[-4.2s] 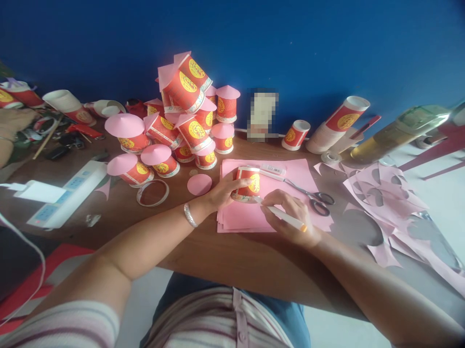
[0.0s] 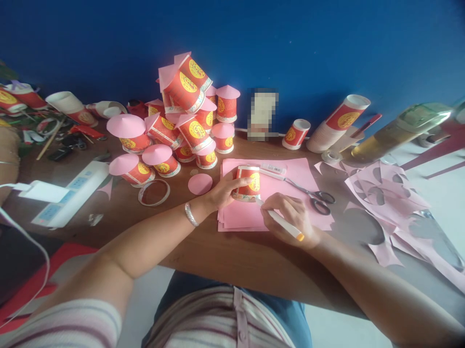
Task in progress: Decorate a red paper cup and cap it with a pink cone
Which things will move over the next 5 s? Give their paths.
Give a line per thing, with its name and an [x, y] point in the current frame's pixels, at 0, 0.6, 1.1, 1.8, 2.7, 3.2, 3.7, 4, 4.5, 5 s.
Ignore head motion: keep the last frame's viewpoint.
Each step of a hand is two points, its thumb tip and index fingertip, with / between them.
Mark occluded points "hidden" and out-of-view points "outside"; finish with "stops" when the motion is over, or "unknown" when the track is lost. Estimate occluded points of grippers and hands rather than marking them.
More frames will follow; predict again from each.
white craft knife with orange end: [283, 223] [282, 224] [283, 230] [278, 231] [282, 226] [280, 225] [283, 222] stops
right hand: [267, 209]/[265, 215] [266, 211]/[264, 217] [264, 216]/[262, 222] [258, 221]/[257, 224] [265, 212]/[262, 218] [263, 212]/[261, 217] [267, 208]/[265, 215] [265, 206]/[263, 213] stops

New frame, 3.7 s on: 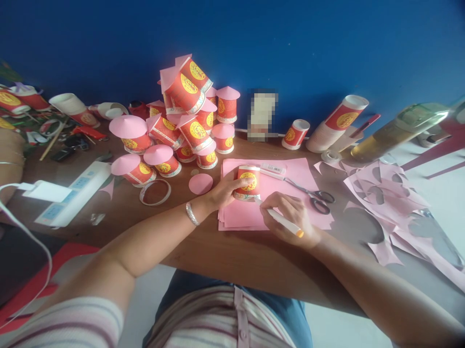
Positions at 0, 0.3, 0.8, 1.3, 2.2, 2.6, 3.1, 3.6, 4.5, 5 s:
white craft knife with orange end: [283, 220] [283, 220] [282, 216] [282, 218] [280, 227] [276, 228] [281, 226] [278, 223] [281, 220] [280, 218]
right hand: [266, 207]/[265, 213] [265, 205]/[263, 211] [267, 203]/[264, 208] [266, 204]/[264, 210] [261, 216]/[259, 221] [258, 219]/[256, 222] [262, 213]/[259, 217] [260, 210]/[258, 215] [264, 207]/[261, 212] [264, 205]/[261, 210]

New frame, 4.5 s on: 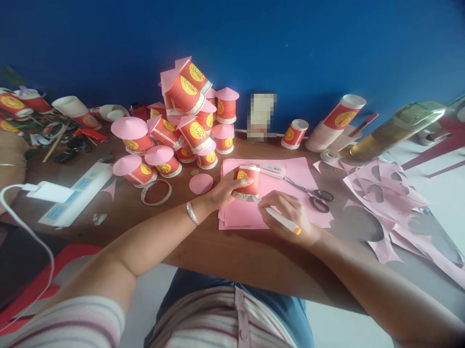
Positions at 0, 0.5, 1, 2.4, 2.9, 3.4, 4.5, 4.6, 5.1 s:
white craft knife with orange end: [280, 218] [279, 216] [280, 215] [281, 227] [276, 228] stops
left hand: [254, 180]/[255, 179] [255, 182]/[256, 179] [256, 182]/[255, 179] [252, 179]/[253, 175] [250, 175]/[254, 173] [253, 177]/[255, 175] [251, 177]/[255, 175] [250, 176]/[255, 175] [248, 174]/[256, 168]
right hand: [264, 206]/[261, 211] [263, 204]/[260, 208] [265, 203]/[262, 208] [262, 214]/[258, 219] [258, 218]/[254, 222] [258, 216]/[256, 221] [261, 211]/[258, 216] [261, 211]/[258, 216] [259, 214]/[256, 219]

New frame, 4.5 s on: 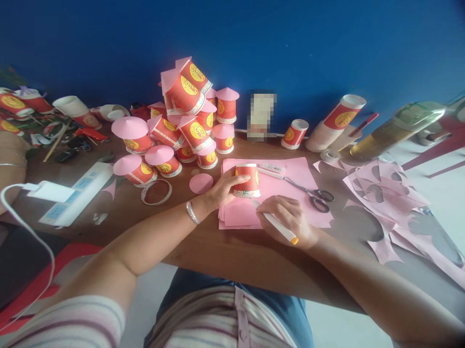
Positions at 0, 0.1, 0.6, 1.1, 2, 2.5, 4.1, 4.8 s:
white craft knife with orange end: [278, 225] [278, 225] [277, 227] [277, 201] [273, 195] [271, 195] [270, 203] [273, 205]
right hand: [261, 210]/[258, 216] [261, 210]/[258, 216] [259, 214]/[256, 219] [266, 199]/[259, 191] [265, 191]/[262, 191] [264, 191]/[261, 191] [262, 197]/[256, 194] [263, 198]/[255, 191]

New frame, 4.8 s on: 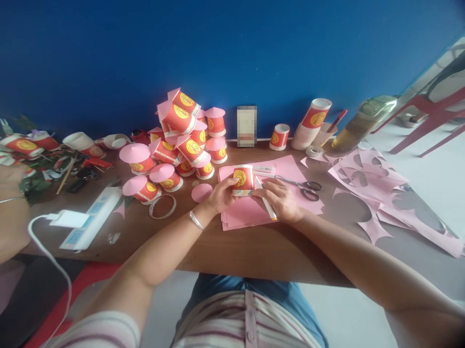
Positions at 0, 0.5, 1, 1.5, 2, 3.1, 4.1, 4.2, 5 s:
white craft knife with orange end: [266, 201] [264, 204] [274, 203] [272, 203] [288, 202] [268, 207] [278, 200] [278, 200] [270, 213]
left hand: [240, 178]/[246, 176] [241, 178]/[248, 180] [237, 177]/[241, 179] [242, 179]/[249, 181] [251, 187]/[252, 180] [258, 194]/[254, 181] [253, 190]/[252, 185] [253, 190]/[251, 184] [251, 189]/[252, 177]
right hand: [256, 197]/[249, 191] [255, 199]/[249, 198] [257, 197]/[250, 186] [255, 196]/[249, 183] [267, 190]/[259, 184] [257, 200]/[252, 197] [266, 192]/[261, 192] [266, 192]/[261, 193] [257, 205]/[250, 199]

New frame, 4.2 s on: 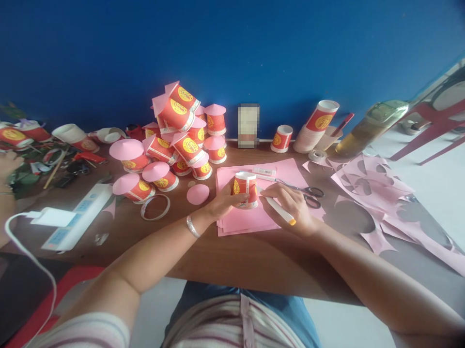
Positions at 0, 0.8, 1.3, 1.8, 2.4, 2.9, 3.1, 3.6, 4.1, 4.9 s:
white craft knife with orange end: [278, 208] [269, 222] [270, 219] [268, 219] [267, 221] [269, 218] [270, 216] [272, 215] [277, 214] [276, 213]
left hand: [252, 195]/[250, 188] [250, 195]/[251, 181] [258, 202]/[253, 180] [258, 202]/[253, 180] [254, 201]/[252, 181] [253, 200]/[251, 187] stops
right hand: [265, 199]/[260, 200] [256, 212]/[249, 206] [260, 209]/[250, 203] [259, 208]/[251, 204] [256, 209]/[249, 208] [260, 207]/[252, 204] [265, 206]/[254, 204] [264, 204]/[255, 202] stops

